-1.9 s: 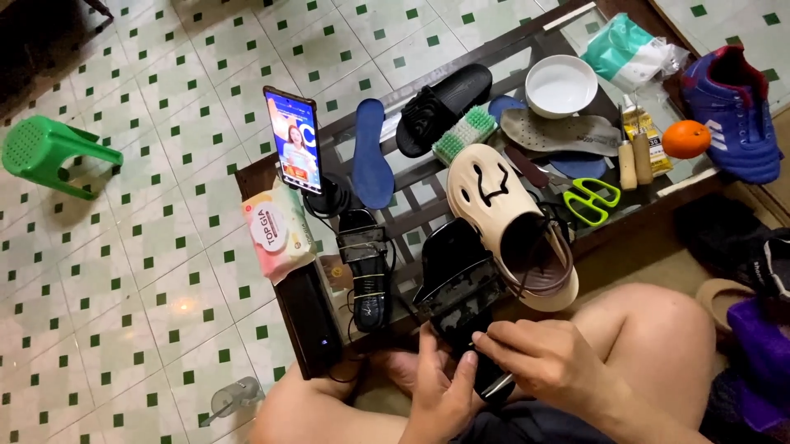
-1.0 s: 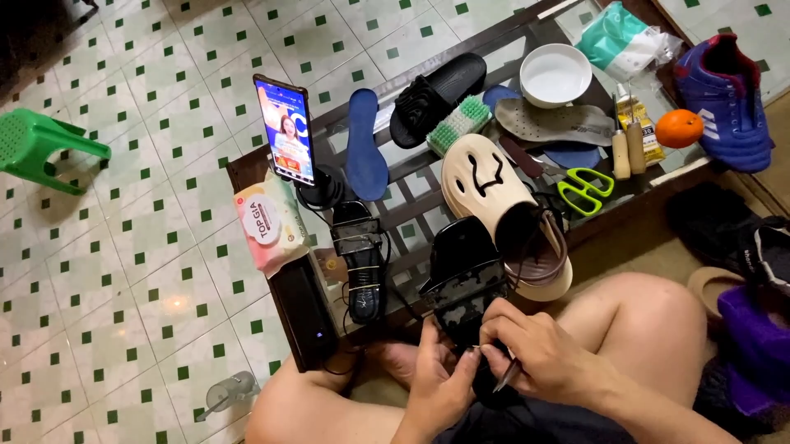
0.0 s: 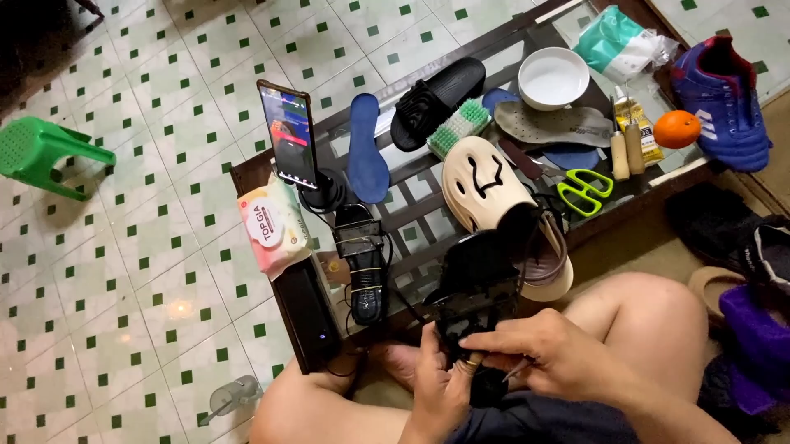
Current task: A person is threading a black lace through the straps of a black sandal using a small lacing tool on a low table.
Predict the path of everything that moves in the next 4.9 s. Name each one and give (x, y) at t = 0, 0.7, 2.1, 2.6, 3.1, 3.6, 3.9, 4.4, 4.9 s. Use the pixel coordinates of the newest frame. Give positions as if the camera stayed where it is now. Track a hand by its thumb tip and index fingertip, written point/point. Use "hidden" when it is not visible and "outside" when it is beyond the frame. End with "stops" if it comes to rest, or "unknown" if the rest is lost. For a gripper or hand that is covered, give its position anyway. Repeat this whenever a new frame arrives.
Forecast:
black strappy sandal: (475, 308) (485, 293) (495, 233) (494, 231) (493, 240) (497, 264) (498, 278) (491, 314) (497, 346)
small metal lacing tool: (516, 369) (501, 343) (511, 247) (510, 248) (509, 249) (520, 258) (511, 275) (486, 293) (484, 327)
black lace: hidden hidden (561, 202) (561, 202) (561, 202) (561, 202) (561, 202) (561, 202) (524, 359)
left hand: (475, 352)/(455, 321) (480, 337)/(471, 305) (391, 218)/(364, 185) (493, 258)/(466, 219) (486, 270)/(474, 241) (474, 284)/(481, 257) (481, 292)/(482, 271) (469, 320)/(471, 296) (481, 350)/(492, 331)
right hand: (514, 378)/(469, 348) (499, 349)/(503, 340) (495, 258)/(508, 262) (499, 260)/(506, 262) (497, 261)/(504, 265) (506, 273)/(516, 278) (496, 294)/(509, 296) (492, 313)/(508, 306) (501, 338)/(520, 330)

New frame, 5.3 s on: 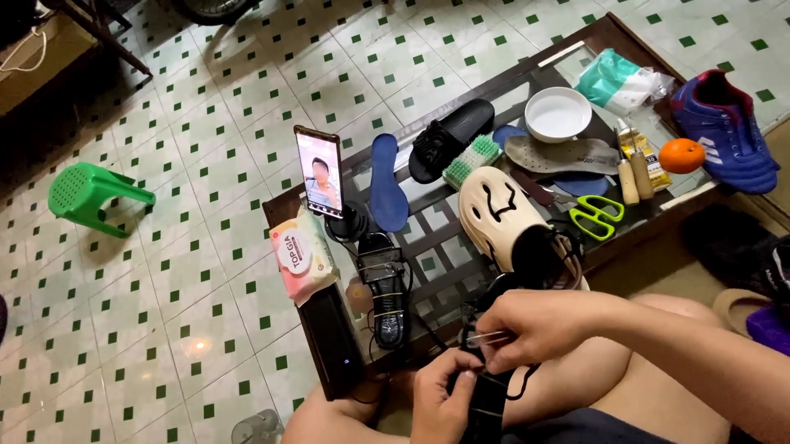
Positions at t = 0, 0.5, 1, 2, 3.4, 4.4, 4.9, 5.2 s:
black strappy sandal: (489, 370) (490, 365) (496, 372) (491, 356) (478, 346) (429, 309) (446, 303) (449, 305)
small metal lacing tool: (490, 337) (504, 347) (513, 350) (569, 299) hidden hidden (489, 343) (485, 339)
black lace: (521, 385) (522, 383) (533, 392) (539, 346) hidden (608, 356) (513, 403) (513, 403)
left hand: (468, 377)/(478, 369) (473, 385)/(484, 379) (479, 395)/(489, 387) (466, 391)/(476, 385) (457, 375)/(466, 366) (428, 347)/(435, 335) (454, 351)/(456, 333) (454, 345)/(456, 331)
right hand: (500, 369)/(503, 364) (516, 363)/(525, 356) (535, 358)/(547, 346) (588, 324)/(606, 301) unknown

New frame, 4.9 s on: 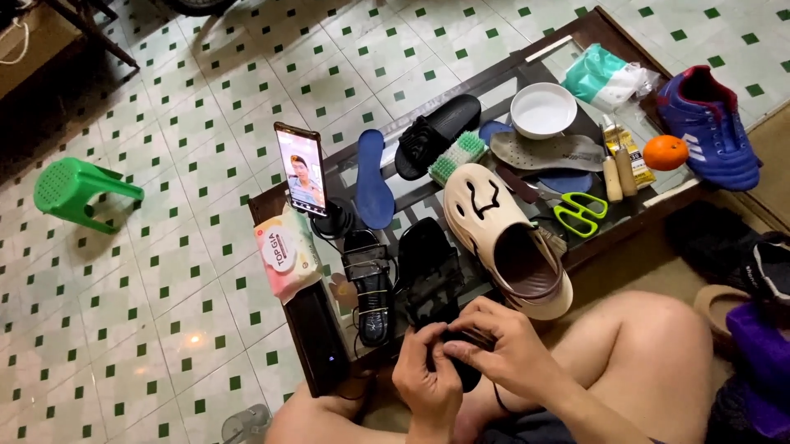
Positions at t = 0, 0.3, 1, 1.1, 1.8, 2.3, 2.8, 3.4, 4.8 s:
black strappy sandal: (433, 296) (436, 298) (439, 305) (440, 305) (448, 314) (451, 318) (450, 319) (457, 317) (470, 326)
small metal lacing tool: (475, 335) (472, 332) (468, 379) (467, 387) (472, 408) (488, 378) (472, 377) (484, 386) (488, 364)
black lace: (500, 397) (500, 397) hidden hidden hidden hidden hidden hidden (456, 367)
left hand: (441, 344)/(443, 326) (441, 338)/(444, 324) (450, 358)/(438, 325) (449, 359)/(437, 326) (456, 364)/(443, 335) (454, 370)/(441, 337) (457, 374)/(441, 333) (460, 374)/(447, 339) (463, 370)/(454, 348)
right hand: (451, 349)/(450, 335) (463, 338)/(460, 336) (472, 354)/(458, 337) (473, 368)/(459, 345) (475, 383)/(465, 360) (481, 364)/(465, 345) (468, 355)/(460, 345) (466, 365)/(466, 353) (477, 377)/(458, 364)

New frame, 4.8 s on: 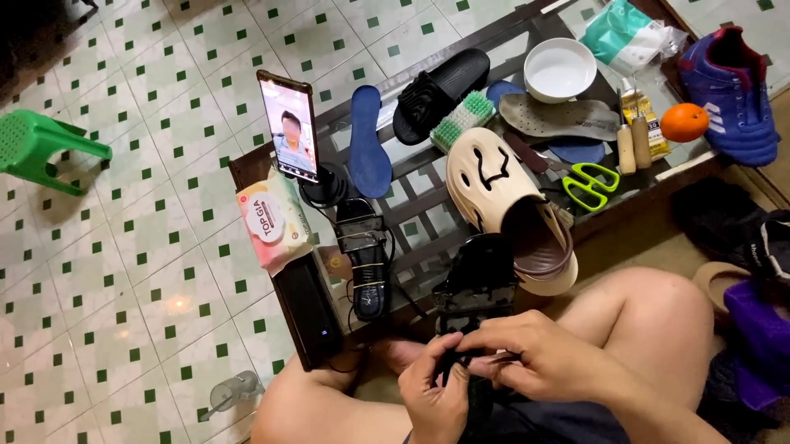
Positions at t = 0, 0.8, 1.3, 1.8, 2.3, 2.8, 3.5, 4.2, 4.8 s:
black strappy sandal: (475, 314) (481, 317) (489, 321) (489, 327) (489, 326) (485, 328) (475, 332) (467, 328) (442, 326)
small metal lacing tool: (496, 358) (493, 356) (486, 364) (492, 368) (488, 366) (486, 364) (493, 343) (501, 322) (516, 274)
black lace: (459, 358) (466, 358) (466, 359) (467, 367) (465, 368) (464, 368) (481, 367) (487, 344) (488, 337)
left hand: (465, 360)/(457, 336) (480, 363)/(473, 352) (473, 369)/(478, 357) (479, 381)/(476, 371) (474, 384)/(477, 368) (468, 384)/(468, 375) (459, 375)/(461, 373) (451, 364)/(458, 359) (430, 357)/(432, 356)
right hand: (483, 372)/(463, 357) (492, 367)/(493, 362) (489, 371)/(480, 351) (494, 385)/(491, 371) (488, 380)/(483, 371) (497, 375)/(475, 360) (498, 377)/(503, 378) (510, 327)/(507, 312) (547, 237)/(541, 239)

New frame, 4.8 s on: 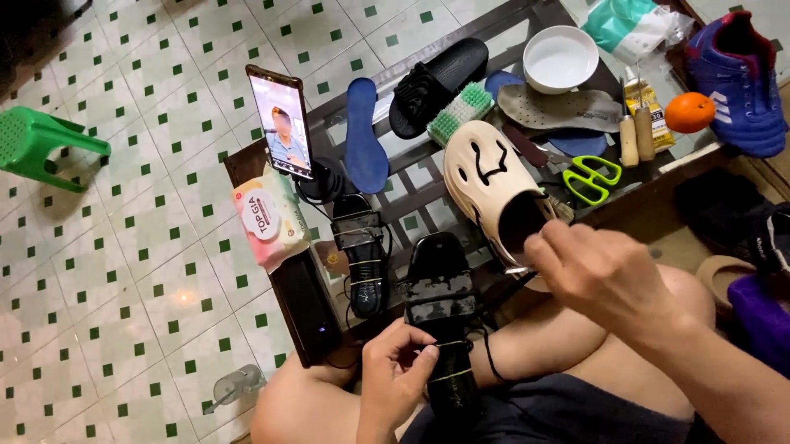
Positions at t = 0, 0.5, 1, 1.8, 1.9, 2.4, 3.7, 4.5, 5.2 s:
black strappy sandal: (444, 321) (388, 323) (390, 307) (433, 308) (435, 309) (449, 319) (464, 325) (463, 319) (453, 309)
small metal lacing tool: (521, 269) hidden hidden (467, 332) (468, 334) hidden (484, 414) (510, 370) (493, 342)
black lace: (491, 333) (538, 260) (617, 286) (627, 301) (626, 302) (609, 296) stops
left hand: (432, 353)/(434, 352) (377, 350)/(380, 352) (390, 342)/(392, 339) (439, 357)/(441, 349) (439, 358)/(441, 349) (445, 358)/(448, 349) (460, 372)/(455, 368) (462, 369)/(456, 362) (457, 365)/(453, 359)
right hand: (554, 231)/(547, 234) (724, 110)/(725, 74) (662, 312)/(629, 273) (459, 346)/(451, 339) (460, 346)/(453, 340) (464, 346)/(464, 342) (491, 391)/(468, 363) (494, 365)/(473, 340) (530, 364)/(492, 317)

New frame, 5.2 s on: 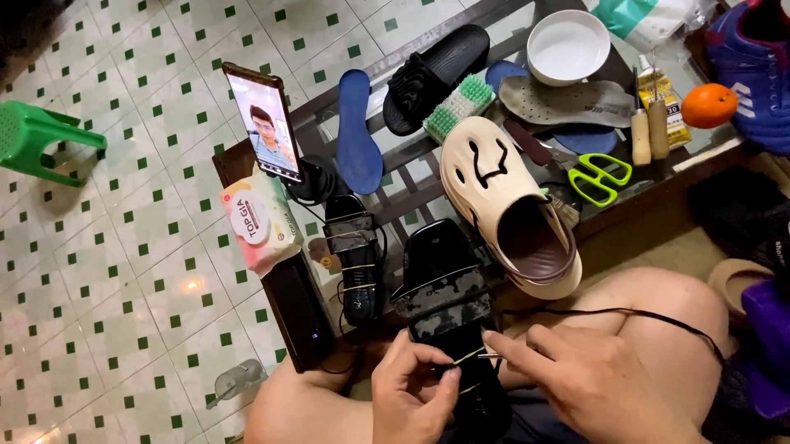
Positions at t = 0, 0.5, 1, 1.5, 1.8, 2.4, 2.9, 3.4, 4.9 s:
black strappy sandal: (451, 318) (435, 312) (425, 319) (425, 324) (434, 317) (435, 316) (440, 313) (456, 318) (450, 318)
small metal lacing tool: (491, 355) hidden hidden hidden hidden (457, 364) (454, 357) (455, 354) (462, 353)
left hand: (454, 377)/(449, 371) (444, 363)/(435, 360) (433, 368)/(420, 373) (432, 369)/(416, 381) (434, 363)/(417, 379) (436, 364)/(420, 378) (441, 361)/(425, 372) (446, 362)/(441, 348) (443, 361)/(440, 352)

